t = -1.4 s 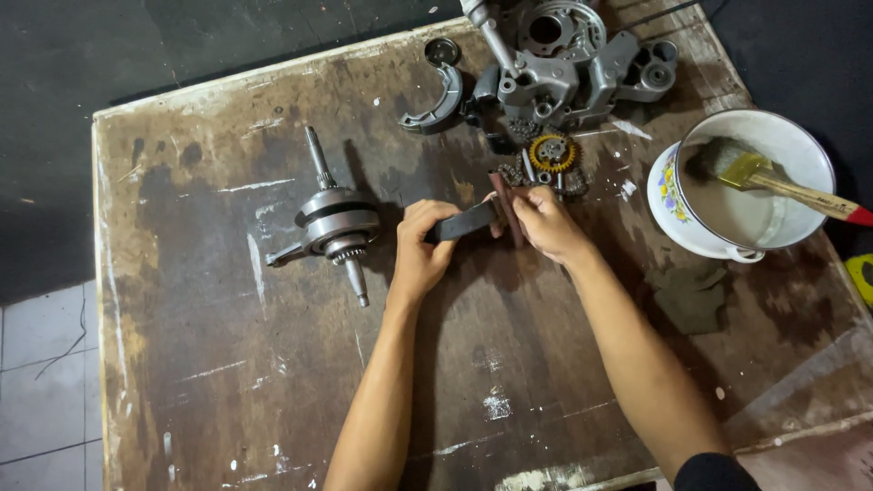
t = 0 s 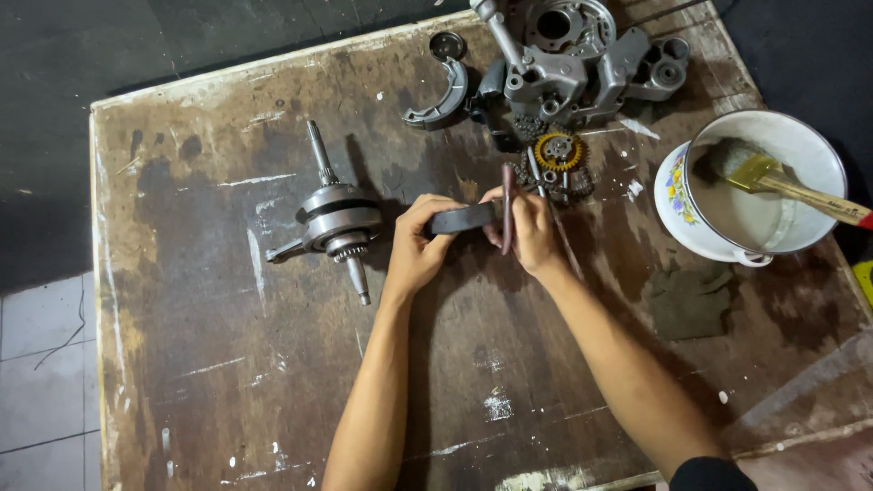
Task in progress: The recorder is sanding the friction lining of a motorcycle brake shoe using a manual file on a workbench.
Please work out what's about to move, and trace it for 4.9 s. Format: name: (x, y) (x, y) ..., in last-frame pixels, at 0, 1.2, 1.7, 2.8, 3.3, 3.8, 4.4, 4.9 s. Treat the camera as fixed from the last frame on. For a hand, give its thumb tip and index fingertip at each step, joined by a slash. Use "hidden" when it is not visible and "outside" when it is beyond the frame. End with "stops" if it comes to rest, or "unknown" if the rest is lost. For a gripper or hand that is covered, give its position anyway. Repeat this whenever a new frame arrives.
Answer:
reddish-brown sanding file: (507, 209) (500, 218) (506, 216) (495, 227) (510, 212) (504, 218) (505, 220) (510, 215)
right hand: (515, 198)/(485, 203) (520, 198)/(489, 227) (520, 201)/(497, 232) (513, 215)/(498, 237) (523, 193)/(506, 232) (518, 207)/(498, 231) (515, 208)/(497, 229) (519, 195)/(504, 228)

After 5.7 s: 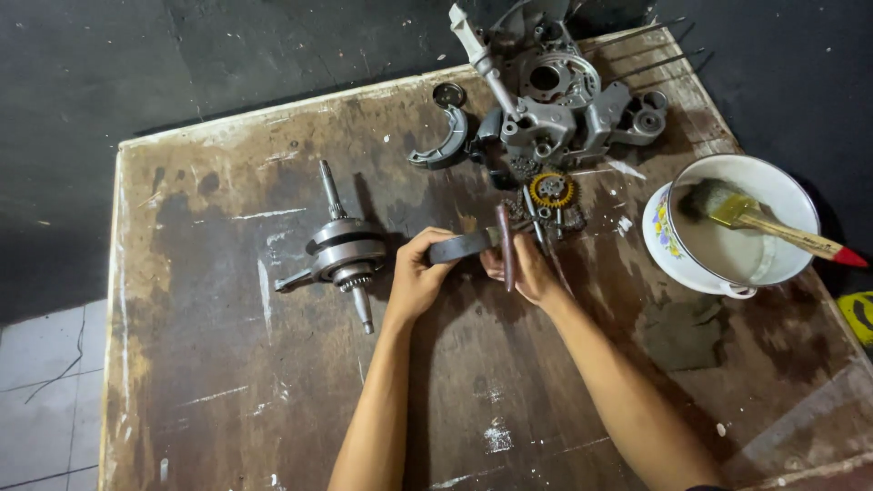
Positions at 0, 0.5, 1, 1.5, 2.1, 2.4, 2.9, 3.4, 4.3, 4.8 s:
reddish-brown sanding file: (507, 247) (503, 251) (507, 243) (495, 260) (501, 245) (508, 246) (508, 242) (497, 244) (483, 254) (499, 246)
right hand: (516, 235)/(495, 261) (520, 229)/(495, 259) (515, 233)/(496, 263) (509, 249)/(488, 254) (515, 233)/(497, 251) (513, 226)/(507, 209) (511, 218)/(511, 216) (498, 232)/(493, 212) (489, 250)/(485, 243) (509, 234)/(490, 245)

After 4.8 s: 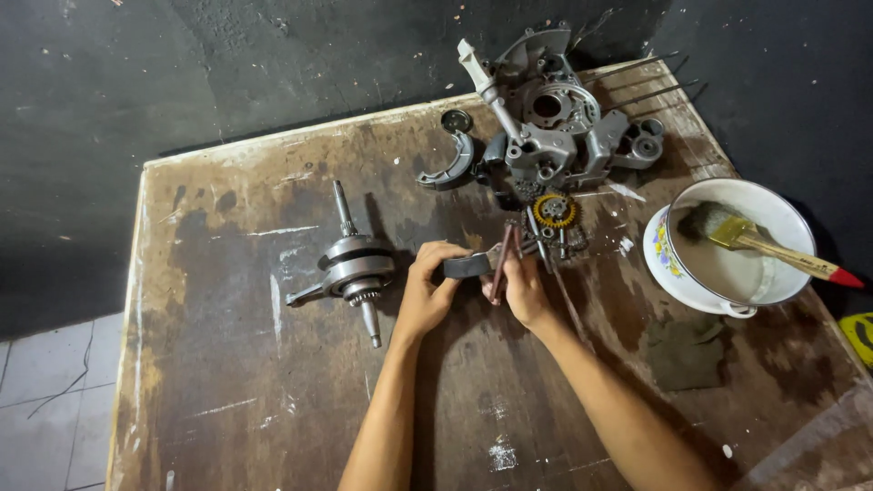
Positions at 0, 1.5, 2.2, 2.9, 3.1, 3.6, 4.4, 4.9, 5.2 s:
right hand: (512, 251)/(493, 262) (508, 261)/(486, 270) (510, 253)/(484, 266) (499, 264)/(483, 269) (519, 250)/(492, 267) (507, 258)/(488, 274) (504, 256)/(485, 262) (519, 249)/(496, 259) (518, 249)/(495, 261)

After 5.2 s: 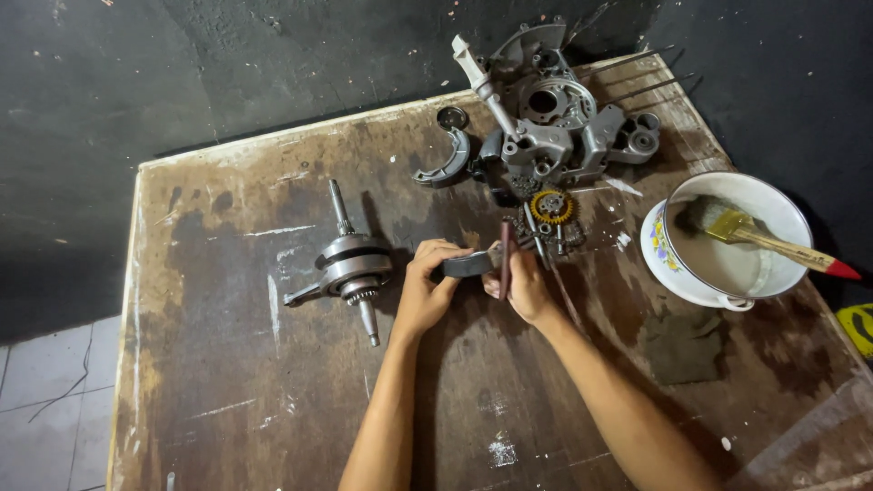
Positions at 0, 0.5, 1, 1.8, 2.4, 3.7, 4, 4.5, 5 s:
right hand: (515, 245)/(492, 257) (507, 251)/(484, 269) (501, 260)/(483, 270) (487, 265)/(480, 276) (508, 257)/(485, 272) (513, 250)/(486, 260) (512, 249)/(485, 268) (517, 247)/(491, 255) (508, 250)/(488, 268)

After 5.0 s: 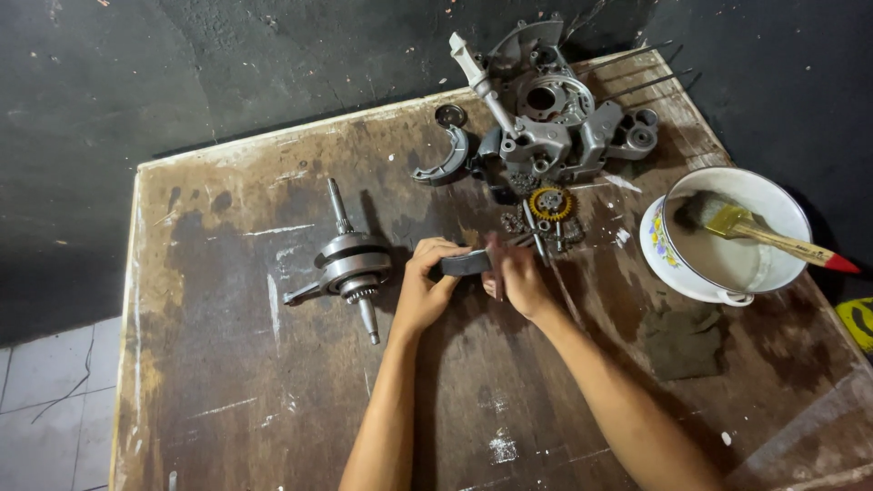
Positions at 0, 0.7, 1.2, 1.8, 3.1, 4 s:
reddish-brown sanding file: (496, 266) (487, 271) (511, 254) (503, 251) (496, 250) (493, 253)
right hand: (507, 247)/(487, 265) (505, 258)/(482, 253) (522, 239)/(489, 247) (515, 243)/(517, 236) (499, 251)/(486, 254) (498, 249)/(492, 267)

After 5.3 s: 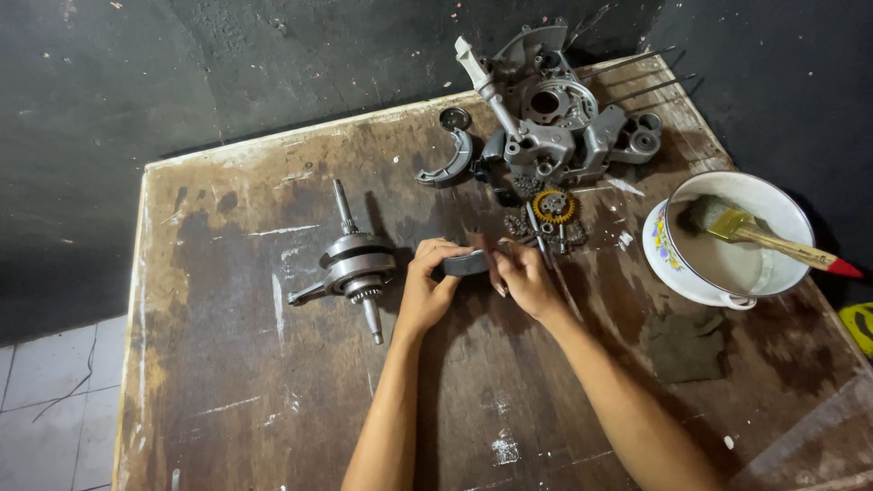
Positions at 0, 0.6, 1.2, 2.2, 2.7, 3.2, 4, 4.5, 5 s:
reddish-brown sanding file: (491, 263) (494, 261) (508, 248) (508, 249) (494, 258) (508, 250) (511, 248) (490, 267) (508, 250)
right hand: (496, 255)/(494, 267) (506, 250)/(495, 263) (518, 237)/(510, 265) (516, 240)/(505, 266) (498, 258)/(494, 266) (520, 242)/(500, 265) (515, 244)/(496, 261) (502, 254)/(491, 262) (524, 242)/(500, 264)

